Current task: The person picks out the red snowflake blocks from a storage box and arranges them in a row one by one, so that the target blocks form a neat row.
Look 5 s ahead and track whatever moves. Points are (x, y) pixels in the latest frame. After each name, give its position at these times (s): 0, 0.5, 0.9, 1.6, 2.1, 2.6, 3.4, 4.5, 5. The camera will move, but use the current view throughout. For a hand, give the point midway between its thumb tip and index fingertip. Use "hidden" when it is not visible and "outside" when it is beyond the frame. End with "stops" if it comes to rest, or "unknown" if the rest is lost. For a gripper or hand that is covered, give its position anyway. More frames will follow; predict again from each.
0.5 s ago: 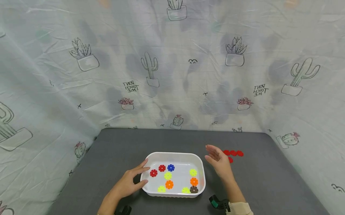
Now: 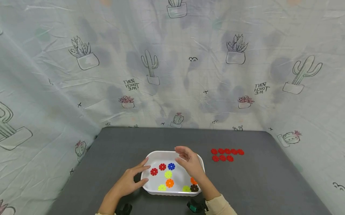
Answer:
red snowflake block: (162, 167) (162, 167) (162, 167) (163, 167) (162, 167) (162, 167) (165, 159) (213, 149) (232, 151)
right hand: (174, 154) (156, 156) (158, 162) (160, 166) (159, 168) (157, 169) (164, 160) (212, 150) (232, 152)

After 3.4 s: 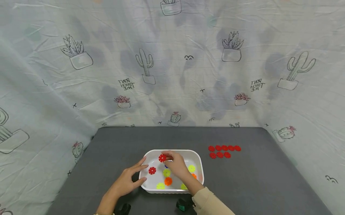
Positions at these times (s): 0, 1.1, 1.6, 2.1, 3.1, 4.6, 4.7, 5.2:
red snowflake block: (162, 158) (210, 147) (229, 149) (235, 151) (234, 155) stops
right hand: (161, 159) (209, 147) (229, 149) (236, 153) (239, 155) (187, 149) (180, 151) (152, 154)

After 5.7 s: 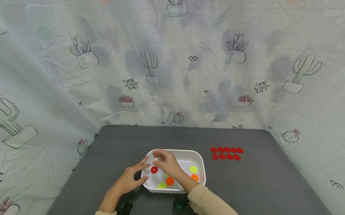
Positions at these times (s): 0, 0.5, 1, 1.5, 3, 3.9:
red snowflake block: (154, 170) (154, 170) (154, 170) (154, 171) (164, 162) (216, 152)
right hand: (150, 158) (151, 166) (151, 171) (151, 173) (162, 162) (216, 152)

